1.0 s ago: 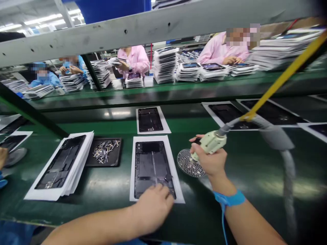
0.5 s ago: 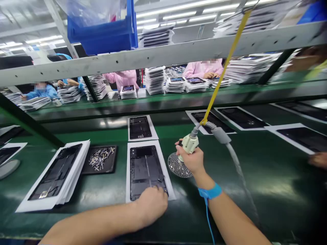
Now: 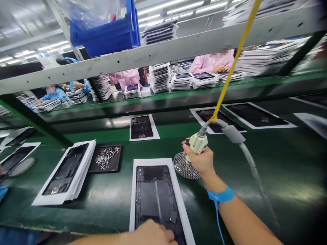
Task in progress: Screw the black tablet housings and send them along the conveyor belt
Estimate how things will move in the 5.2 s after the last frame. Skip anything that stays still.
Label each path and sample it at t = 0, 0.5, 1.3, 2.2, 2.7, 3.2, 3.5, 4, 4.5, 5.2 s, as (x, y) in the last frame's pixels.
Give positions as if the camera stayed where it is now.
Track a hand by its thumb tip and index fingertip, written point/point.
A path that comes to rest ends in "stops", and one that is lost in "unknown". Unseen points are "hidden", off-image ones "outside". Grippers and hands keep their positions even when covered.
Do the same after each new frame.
left hand: outside/(165, 244) (115, 154)/(116, 156) (136, 161)/(136, 159) (135, 171)/(137, 175) (143, 178)/(139, 169) (167, 188)/(175, 187) (158, 164)/(156, 166) (152, 161)/(153, 162) (139, 163)/(139, 167) (139, 164)/(139, 168)

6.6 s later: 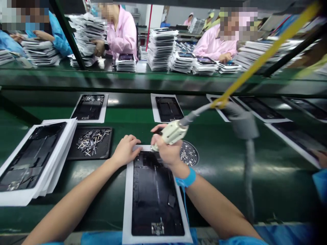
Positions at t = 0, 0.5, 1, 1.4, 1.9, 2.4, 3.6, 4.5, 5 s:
pale green electric screwdriver: (172, 133) (198, 130) (196, 130) (201, 150) (172, 182) (185, 173) (203, 150) (217, 128) (217, 128)
black tablet housing on white sheet: (155, 193) (155, 164) (154, 163) (150, 165) (147, 167) (150, 166) (109, 102) stops
black tablet housing on white sheet: (88, 107) (88, 107) (88, 107) (88, 107) (88, 107) (88, 107) hidden (145, 130) (167, 197)
left hand: (141, 148)/(140, 145) (148, 135)/(146, 137) (147, 133)/(145, 136) (149, 134)/(147, 136) (150, 134)/(148, 135) (131, 167)/(127, 169) unknown
right hand: (153, 136)/(156, 131) (179, 130)/(183, 126) (178, 130)/(182, 127) (178, 149)/(181, 142) (158, 186)/(157, 172) (160, 177)/(162, 165) (179, 149)/(181, 143) (146, 151)/(135, 151) (167, 177)/(171, 183)

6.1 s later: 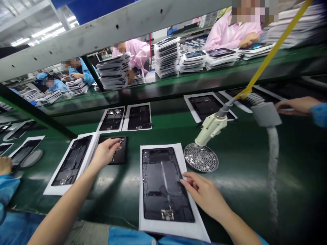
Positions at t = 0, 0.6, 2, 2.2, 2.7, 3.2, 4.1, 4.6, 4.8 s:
pale green electric screwdriver: (211, 129) (211, 129) (209, 139) (209, 138) (207, 139) (206, 139) (210, 139) stops
black tablet housing on white sheet: (165, 183) (163, 181) (158, 175) stops
left hand: (119, 144)/(121, 142) (144, 151)/(145, 152) (144, 152)/(145, 153) (142, 151)/(145, 153) (146, 157)/(146, 153) (146, 157)/(147, 153) (143, 150)/(144, 152) stops
right hand: (183, 179)/(182, 178) (183, 177)/(183, 178) (189, 139)/(196, 133) stops

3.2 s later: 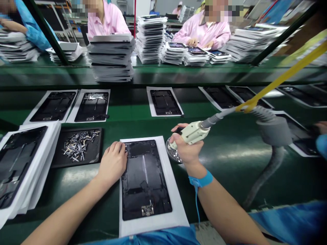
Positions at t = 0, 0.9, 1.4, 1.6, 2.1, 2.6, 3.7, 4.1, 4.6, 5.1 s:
pale green electric screwdriver: (193, 133) (197, 134) (198, 134) (198, 134) (199, 133) (199, 134) (185, 133) (126, 127) (125, 128) (128, 127)
left hand: (125, 152)/(126, 147) (122, 144)/(123, 147) (123, 144)/(124, 145) (124, 145)/(124, 145) (123, 147)/(124, 146) (120, 145)/(122, 147) (122, 149)/(123, 143) stops
right hand: (173, 133)/(179, 128) (175, 133)/(181, 128) (175, 133)/(181, 128) (175, 133)/(181, 128) (176, 133)/(181, 128) (176, 133)/(181, 129) (161, 134)/(165, 127) (113, 131)/(117, 124) stops

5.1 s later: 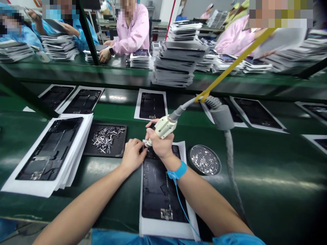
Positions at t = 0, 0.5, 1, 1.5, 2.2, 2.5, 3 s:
pale green electric screwdriver: (164, 128) (215, 134) (268, 146) (267, 145) hidden hidden hidden
black tablet housing on white sheet: (163, 183) (163, 180) (161, 175) stops
black tablet housing on white sheet: (83, 101) (83, 101) (83, 101) (83, 101) (72, 93) (69, 94) (74, 88)
left hand: (145, 148)/(146, 147) (149, 149)/(151, 151) (200, 155)/(200, 157) (204, 153)/(205, 155) (76, 107)/(73, 107) (76, 107)/(73, 106) (73, 97)/(71, 95)
right hand: (147, 129)/(151, 124) (190, 130)/(196, 125) (240, 138)/(244, 135) (240, 139)/(240, 135) unknown

